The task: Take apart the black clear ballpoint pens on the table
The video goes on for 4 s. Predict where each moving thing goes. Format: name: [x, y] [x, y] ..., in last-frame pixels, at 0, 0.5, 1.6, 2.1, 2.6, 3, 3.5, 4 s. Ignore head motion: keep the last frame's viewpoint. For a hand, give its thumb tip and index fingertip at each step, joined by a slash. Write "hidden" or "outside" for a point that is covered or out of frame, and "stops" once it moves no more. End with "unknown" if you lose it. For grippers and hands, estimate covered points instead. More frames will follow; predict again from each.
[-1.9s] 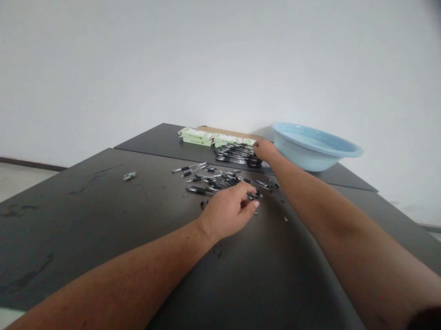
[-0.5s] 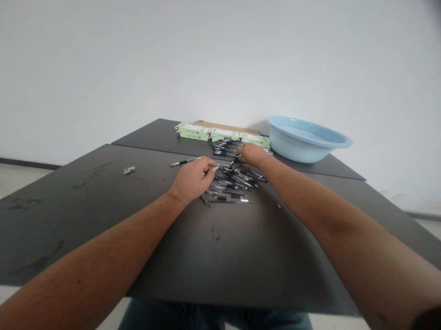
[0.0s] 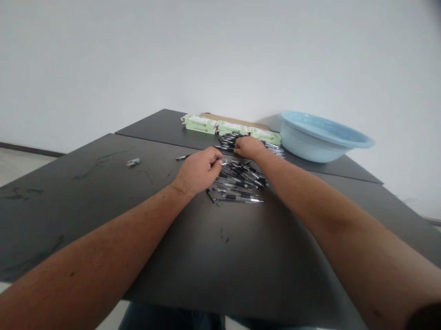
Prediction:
clear pen with black grip: hidden hidden [275, 166] [301, 180] [298, 182] [296, 182] [303, 184] [311, 178]
thin black ink refill: [231, 202] [231, 202] [231, 202] [231, 202] [231, 200] [233, 201] [235, 188] [239, 186]
left hand: [220, 162]/[220, 159] [218, 161]/[218, 157] [224, 176]/[228, 175] [214, 185]/[219, 188] [219, 196]/[222, 198] [223, 198]/[223, 200] [228, 188]/[228, 188] [229, 186]/[228, 186]
right hand: [235, 152]/[239, 150] [259, 149]/[259, 149] [275, 166]/[270, 164] [300, 183]/[296, 178] [297, 185]/[292, 179] [297, 187]/[291, 181] [298, 185]/[299, 181] [309, 180]/[307, 175]

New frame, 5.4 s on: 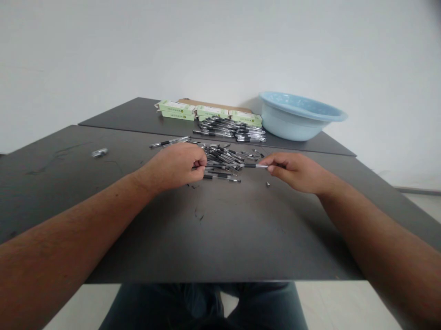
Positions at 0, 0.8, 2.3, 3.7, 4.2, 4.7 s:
clear pen with black grip: [262, 166] [260, 169] [257, 163] [235, 179] [235, 179] [230, 170]
small silver pen tip: hidden hidden hidden [303, 182] [303, 183] [294, 171]
left hand: [198, 168]/[198, 169] [206, 169]/[206, 171] [223, 179]/[226, 171] [236, 169]/[232, 174] [235, 170]/[232, 173] [235, 171]/[237, 171]
right hand: [269, 169]/[258, 166] [266, 172]/[255, 171] [258, 168]/[254, 169] [297, 171]/[295, 168] [305, 185]/[304, 184] [293, 171]/[293, 171]

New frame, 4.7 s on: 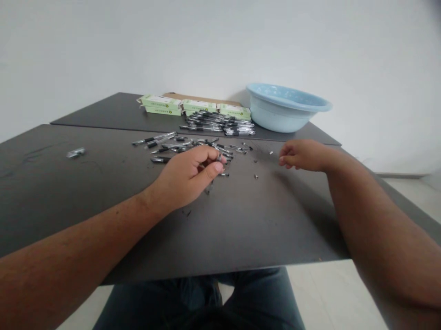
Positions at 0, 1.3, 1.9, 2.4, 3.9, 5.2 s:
clear pen with black grip: [215, 164] [222, 175] [223, 176] [227, 178] [223, 164] [235, 169]
small silver pen tip: [281, 162] [237, 172] [234, 175] [235, 176] hidden hidden
left hand: [220, 165]/[223, 165] [225, 179]/[231, 176] [225, 179]/[232, 177] [227, 181]/[231, 180] [224, 161]/[222, 157] [216, 170]/[221, 168]
right hand: [281, 163]/[281, 163] [242, 175]/[236, 174] [236, 177]/[234, 176] [235, 177]/[238, 181] [228, 184]/[228, 184] [244, 170]/[243, 171]

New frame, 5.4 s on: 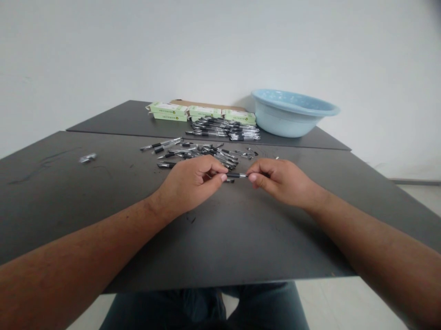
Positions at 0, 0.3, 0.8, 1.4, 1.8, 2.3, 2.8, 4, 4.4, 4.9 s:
clear pen with black grip: [241, 175] [241, 175] [241, 176] [244, 173] [244, 177] [273, 147] [269, 152] [265, 155] [268, 152] [255, 189]
clear pen cap with black clip: hidden hidden hidden hidden hidden hidden hidden [261, 156] [262, 156] [224, 174]
left hand: [223, 177]/[225, 175] [223, 176]/[225, 174] [223, 177]/[226, 175] [224, 176]/[226, 172] [225, 178]/[228, 171] [207, 160]/[210, 153] [209, 162]/[212, 155] [209, 164]/[212, 158] [210, 163]/[213, 158] [222, 177]/[229, 170]
right hand: [249, 179]/[249, 180] [249, 180]/[248, 180] [249, 178]/[248, 180] [252, 175]/[250, 174] [252, 177]/[247, 177] [270, 153]/[270, 149] [268, 157]/[259, 151] [263, 159]/[259, 159] [263, 158]/[256, 156] [245, 192]/[223, 185]

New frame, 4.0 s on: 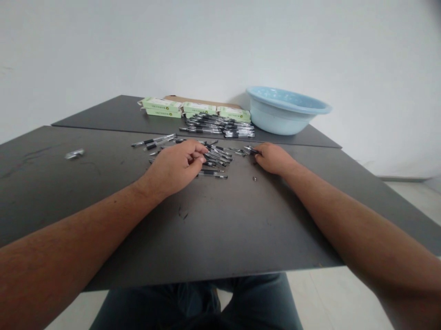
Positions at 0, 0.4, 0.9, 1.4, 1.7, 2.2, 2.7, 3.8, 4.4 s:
clear pen with black grip: [259, 152] [262, 149] [247, 184] [243, 164] [237, 167] [234, 171] [234, 173] [228, 164] [224, 167]
clear pen cap with black clip: [255, 153] [256, 153] [217, 170] [218, 162] [223, 168] [223, 171] [224, 174] hidden hidden
left hand: [202, 160]/[206, 154] [203, 160]/[207, 154] [216, 173]/[223, 167] [212, 165]/[216, 159] [215, 169]/[220, 164] [218, 174]/[222, 170] [219, 175]/[223, 172] [216, 169]/[217, 162] [214, 169]/[217, 165]
right hand: [257, 156]/[253, 156] [257, 154]/[250, 153] [238, 187]/[216, 181] [248, 165]/[240, 165] [245, 170]/[236, 169] [243, 173]/[232, 172] [241, 175]/[232, 174] [249, 166]/[245, 168] [244, 171]/[241, 171]

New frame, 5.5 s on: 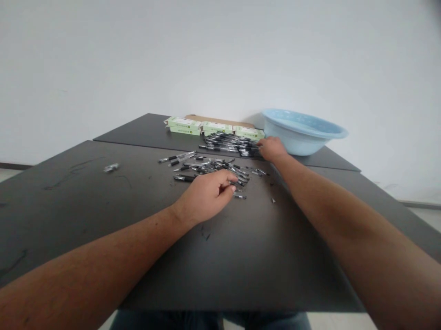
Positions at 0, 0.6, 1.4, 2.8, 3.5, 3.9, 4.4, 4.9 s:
thin black ink refill: hidden hidden [275, 179] [273, 177] [254, 202] [254, 190] [247, 196] [240, 175]
clear pen with black grip: hidden hidden [230, 193] [237, 203] [241, 207] [242, 209] [242, 209] [237, 208]
left hand: [232, 188]/[237, 182] [238, 199]/[243, 199] [228, 181]/[229, 178] [229, 201]/[233, 201] [231, 206]/[236, 206] [236, 194]/[241, 188] [236, 201]/[235, 199] [230, 181]/[229, 179]
right hand: [259, 148]/[258, 146] [291, 158]/[286, 154] [281, 180]/[276, 179] [275, 182]/[269, 179] [261, 206]/[258, 205] [270, 192]/[267, 193] [262, 197]/[259, 195] [253, 213]/[250, 209]

